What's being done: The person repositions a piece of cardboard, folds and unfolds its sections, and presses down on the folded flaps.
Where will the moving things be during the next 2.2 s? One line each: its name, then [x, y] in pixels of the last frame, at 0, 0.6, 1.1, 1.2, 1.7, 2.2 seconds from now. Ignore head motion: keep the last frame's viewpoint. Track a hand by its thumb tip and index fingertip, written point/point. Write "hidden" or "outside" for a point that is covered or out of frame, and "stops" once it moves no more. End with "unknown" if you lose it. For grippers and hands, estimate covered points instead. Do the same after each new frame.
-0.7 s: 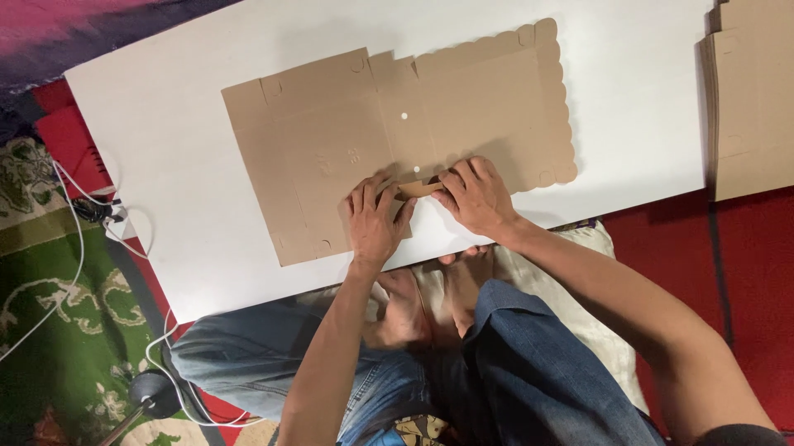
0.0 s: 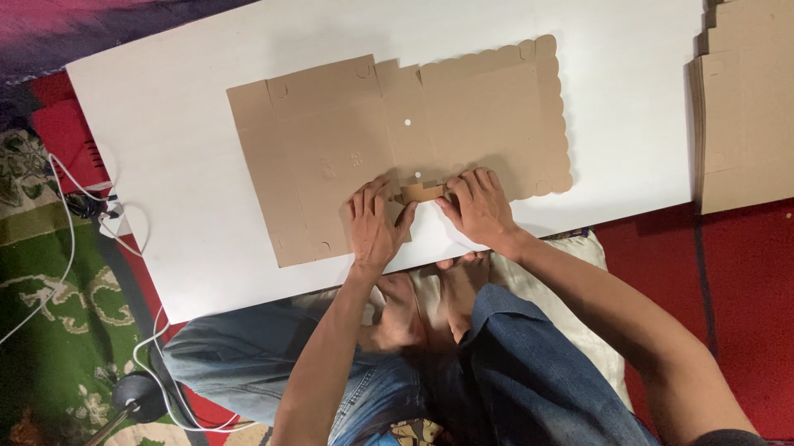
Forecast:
right hand: [439, 200]/[449, 186] [441, 200]/[441, 193] [442, 200]/[440, 194] [440, 200]/[439, 193] [423, 197]/[442, 191] [424, 196]/[435, 184]

